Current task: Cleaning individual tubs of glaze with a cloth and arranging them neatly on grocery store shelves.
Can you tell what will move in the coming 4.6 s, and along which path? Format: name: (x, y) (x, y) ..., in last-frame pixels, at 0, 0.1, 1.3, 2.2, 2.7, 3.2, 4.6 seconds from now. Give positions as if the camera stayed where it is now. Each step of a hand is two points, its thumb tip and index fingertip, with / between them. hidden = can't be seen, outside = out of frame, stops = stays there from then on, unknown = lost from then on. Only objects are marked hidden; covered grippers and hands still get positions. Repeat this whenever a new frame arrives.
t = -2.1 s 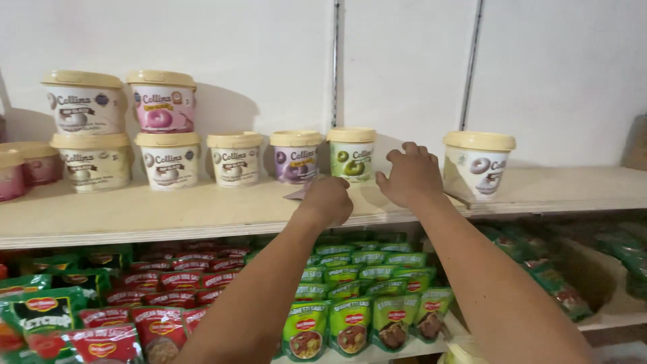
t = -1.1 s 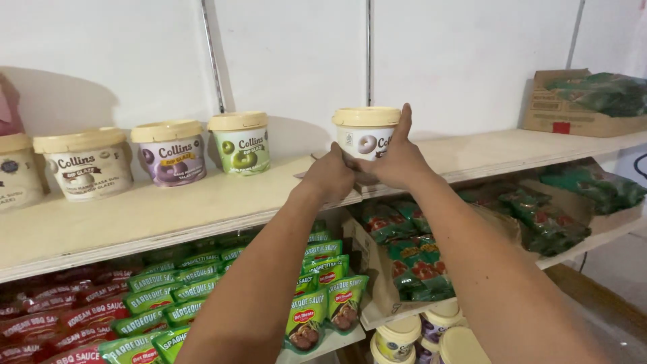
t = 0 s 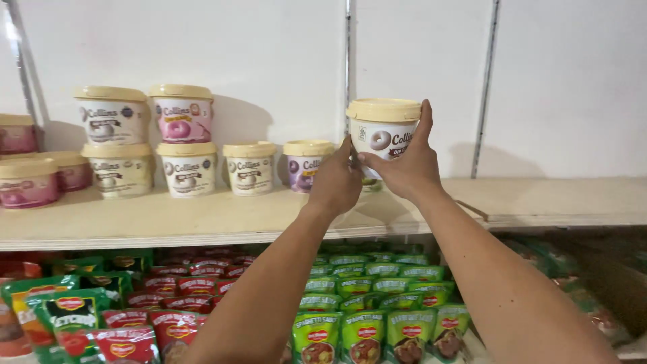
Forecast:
white Collins glaze tub: (384, 136) (371, 135) (260, 103) (249, 117) (252, 116) (259, 119) (259, 119)
left hand: (356, 168)/(350, 132) (343, 166)/(337, 132) (249, 197)/(213, 141) (253, 192)/(225, 145) (246, 187)/(226, 146) (239, 172)/(235, 152) (330, 196)/(322, 195)
right hand: (362, 160)/(432, 102) (349, 159)/(417, 101) (238, 118)/(295, 91) (225, 133)/(269, 106) (236, 144)/(283, 120) (296, 184)/(308, 154) (350, 230)/(355, 221)

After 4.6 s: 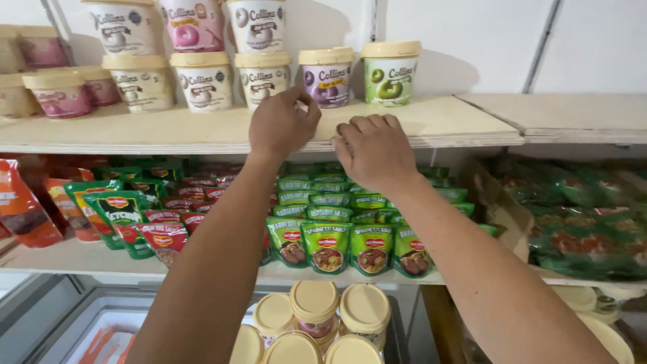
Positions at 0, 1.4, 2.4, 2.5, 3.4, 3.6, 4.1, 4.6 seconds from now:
mauve cleaning cloth: hidden hidden hidden hidden hidden hidden outside (497, 343)
yellow Collins glaze tub: (354, 352) (354, 352) (346, 360) (348, 358) outside outside outside outside
yellow Collins glaze tub: hidden hidden hidden hidden hidden hidden outside (581, 319)
left hand: (318, 106)/(311, 106) (354, 343)/(354, 323) outside outside outside outside (431, 360)/(419, 343) (561, 223)/(516, 243)
right hand: (337, 143)/(344, 134) (356, 342)/(356, 300) (358, 358)/(347, 363) (366, 350)/(350, 355) (390, 352)/(373, 361) (409, 347)/(387, 363) (482, 322)/(454, 324) outside/(635, 191)

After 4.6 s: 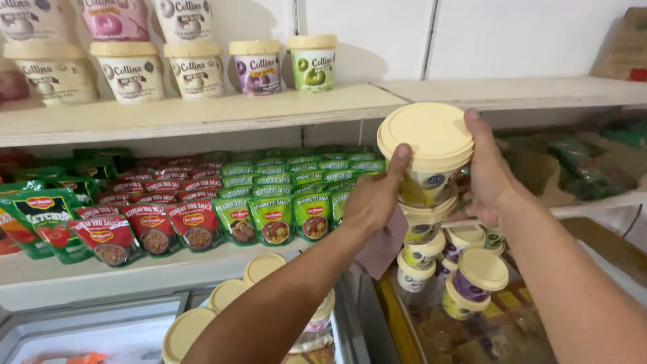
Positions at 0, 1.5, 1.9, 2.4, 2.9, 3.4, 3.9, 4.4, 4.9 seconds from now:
mauve cleaning cloth: (382, 248) (394, 77) (388, 87) (373, 92) outside (357, 15) (293, 12) (266, 90) (268, 98)
yellow Collins glaze tub: (427, 154) outside outside outside (309, 47) (319, 62) (317, 62) (300, 46) outside
yellow Collins glaze tub: (427, 217) (429, 66) stops
left hand: (402, 150)/(395, 182) outside/(400, 22) (413, 11)/(402, 41) (360, 94)/(348, 96) (272, 5)/outside outside/(332, 17) outside/(279, 11) (272, 99)/(251, 100) (261, 106)/(249, 92)
right hand: (471, 108)/(451, 133) outside/(438, 6) (422, 2)/outside outside/(400, 1) (294, 77)/(335, 56) (294, 82)/(336, 60) (294, 84)/(344, 64) (278, 63)/(325, 48) (226, 2)/outside

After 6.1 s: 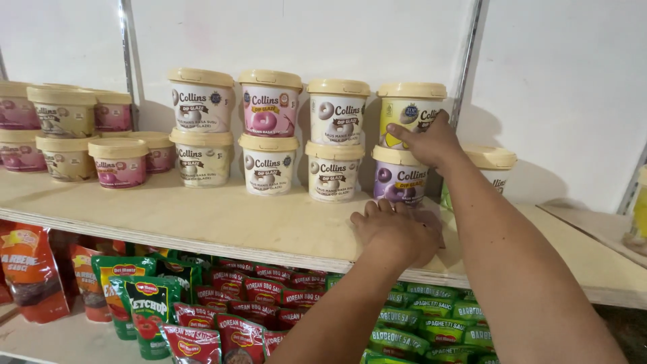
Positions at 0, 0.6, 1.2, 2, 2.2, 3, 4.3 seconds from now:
mauve cleaning cloth: (431, 222) (437, 222) (578, 217) (634, 234) (646, 229) (496, 218) (484, 216)
yellow Collins glaze tub: (410, 115) (428, 116) stops
yellow Collins glaze tub: (639, 210) (639, 210) (639, 210) outside outside (552, 102) (498, 115)
left hand: (424, 221)/(394, 207) (424, 222)/(402, 216) (579, 229)/(554, 198) outside outside (495, 245)/(463, 208) (479, 243)/(457, 216)
right hand: (388, 129)/(432, 119) (470, 162)/(517, 114) outside outside outside (545, 129)/(640, 80) (474, 130)/(523, 123)

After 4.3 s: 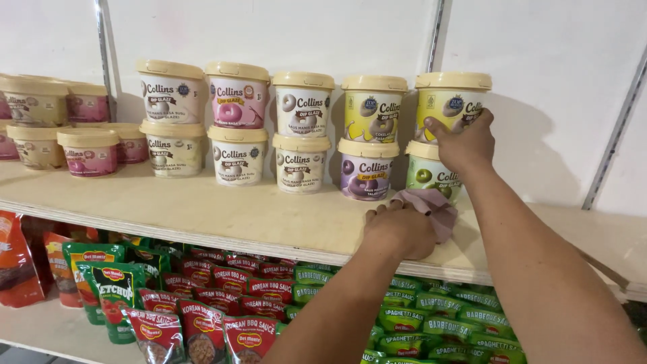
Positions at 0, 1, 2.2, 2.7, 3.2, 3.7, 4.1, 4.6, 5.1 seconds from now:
mauve cleaning cloth: (432, 208) (433, 209) (435, 210) (448, 229) (476, 262) outside outside outside outside
yellow Collins glaze tub: (451, 107) (455, 109) (478, 105) stops
left hand: (424, 235)/(409, 208) (422, 233)/(408, 209) (428, 227)/(417, 208) (448, 223)/(449, 219) (462, 278)/(466, 260) outside outside outside outside
right hand: (427, 123)/(476, 115) (422, 137)/(480, 127) (419, 189)/(433, 187) (450, 226)/(453, 229) (468, 272)/(481, 256) outside outside outside outside

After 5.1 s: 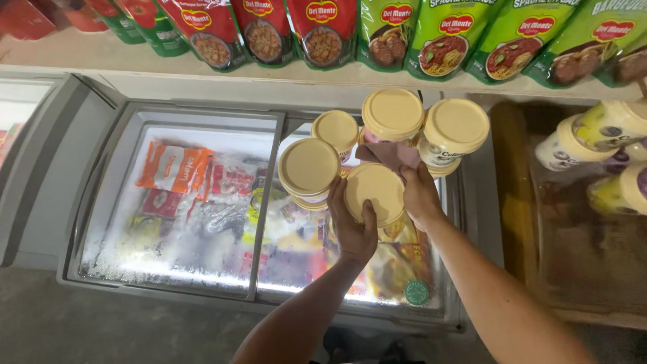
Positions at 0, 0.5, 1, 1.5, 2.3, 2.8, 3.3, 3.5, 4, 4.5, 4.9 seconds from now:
mauve cleaning cloth: (392, 156) (427, 188) (452, 180) (589, 155) hidden hidden hidden hidden hidden hidden outside
stacked pink and white glaze tubs: (374, 195) (376, 193) (405, 197) (491, 166) hidden hidden hidden hidden hidden hidden hidden
left hand: (367, 201)/(343, 179) (353, 205)/(350, 194) (383, 206)/(394, 200) (456, 157)/(449, 152) unknown
right hand: (405, 166)/(400, 157) (414, 178)/(397, 179) (446, 187)/(430, 180) (580, 160)/(560, 131) unknown

